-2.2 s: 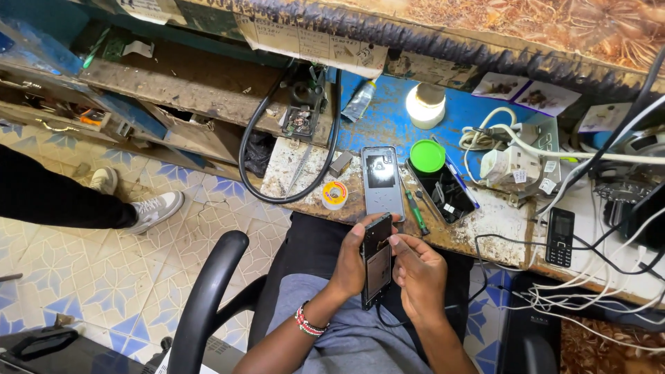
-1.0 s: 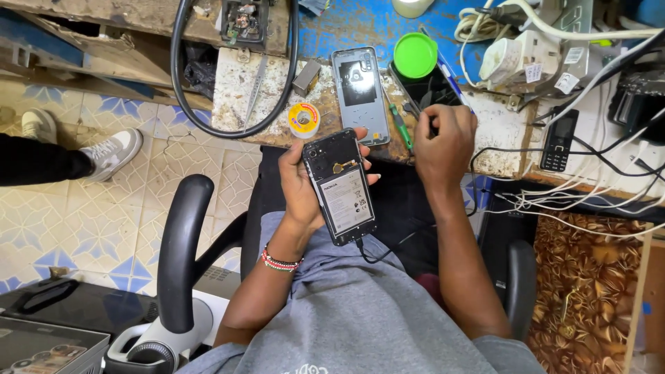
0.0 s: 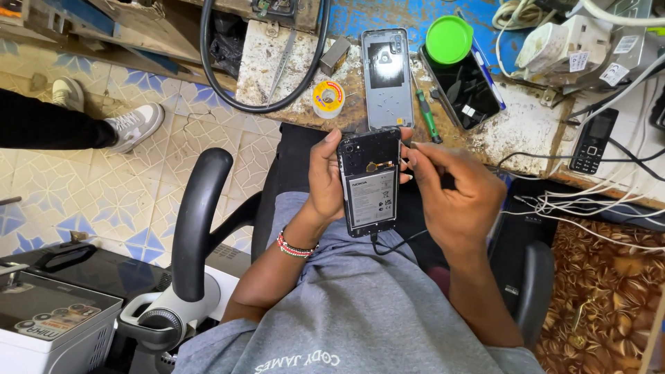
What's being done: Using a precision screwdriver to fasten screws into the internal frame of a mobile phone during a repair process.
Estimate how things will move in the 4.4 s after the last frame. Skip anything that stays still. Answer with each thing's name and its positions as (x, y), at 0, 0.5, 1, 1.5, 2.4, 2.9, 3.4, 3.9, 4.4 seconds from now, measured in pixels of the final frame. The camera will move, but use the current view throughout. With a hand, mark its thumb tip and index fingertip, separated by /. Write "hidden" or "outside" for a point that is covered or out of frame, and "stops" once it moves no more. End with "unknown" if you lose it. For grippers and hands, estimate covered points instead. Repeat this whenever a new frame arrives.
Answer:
opened black Nokia phone: (371, 182) (374, 181) (374, 189) (377, 195) (376, 188) (373, 193) (371, 196) (374, 199) (371, 191)
small metal pry tool: (407, 145) (405, 147) (407, 150) (413, 153) hidden hidden hidden (415, 163) (388, 162)
left hand: (336, 126)/(403, 127) (347, 142)/(391, 135) (343, 136)/(410, 142) (350, 134)/(420, 139) (349, 132)/(392, 132) (349, 131)/(413, 134) (344, 130)/(413, 140) (352, 138)/(415, 145) (347, 136)/(403, 136)
right hand: (409, 151)/(414, 142) (408, 147)/(409, 139) (405, 149)/(405, 148) (414, 152)/(417, 148) (414, 158)/(414, 152) (416, 160)/(411, 158) (412, 155)/(411, 160) (411, 161)/(410, 171) (395, 174)/(385, 161)

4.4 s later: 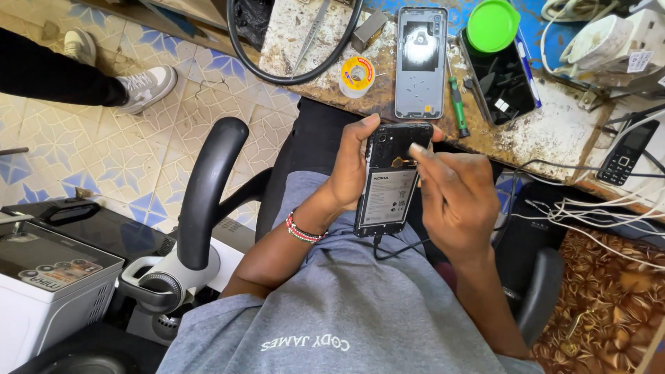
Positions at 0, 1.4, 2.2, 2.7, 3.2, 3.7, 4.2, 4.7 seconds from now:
opened black Nokia phone: (392, 179) (378, 167) (376, 163) (376, 161) (376, 161) (376, 165) (379, 168) (377, 160)
green precision screwdriver: (456, 101) (456, 101) (498, 145) (430, 182) (431, 180) (426, 182) (436, 184) (439, 176)
small metal pry tool: (416, 150) hidden hidden (467, 124) stops
left hand: (374, 118)/(433, 124) (353, 104)/(415, 112) (348, 102)/(409, 107) (344, 100)/(408, 98) (350, 104)/(407, 100) (365, 112)/(412, 109) (359, 113)/(411, 110) (353, 108)/(404, 103)
right hand: (422, 163)/(414, 148) (477, 122)/(480, 114) (501, 145)/(513, 134) (440, 191)/(447, 185) (445, 187)/(450, 183) (444, 195)/(440, 207) (468, 194)/(465, 175) (457, 189)/(462, 167)

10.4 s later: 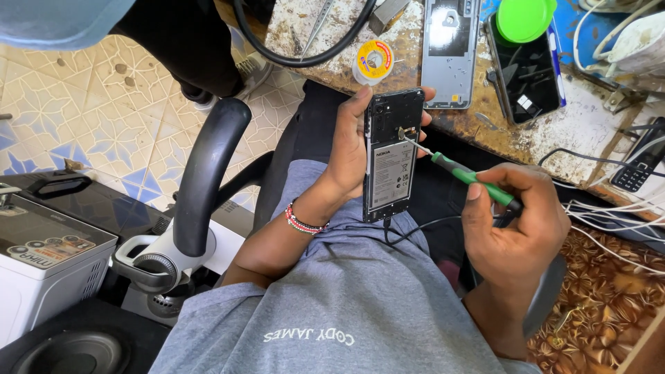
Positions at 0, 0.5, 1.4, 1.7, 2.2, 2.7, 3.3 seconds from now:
right hand: (479, 182)/(488, 178) (477, 182)/(486, 178) (479, 179)/(490, 175) (488, 172)/(484, 164) (486, 174)/(488, 170) (488, 175)/(488, 170) (483, 171)/(491, 167)

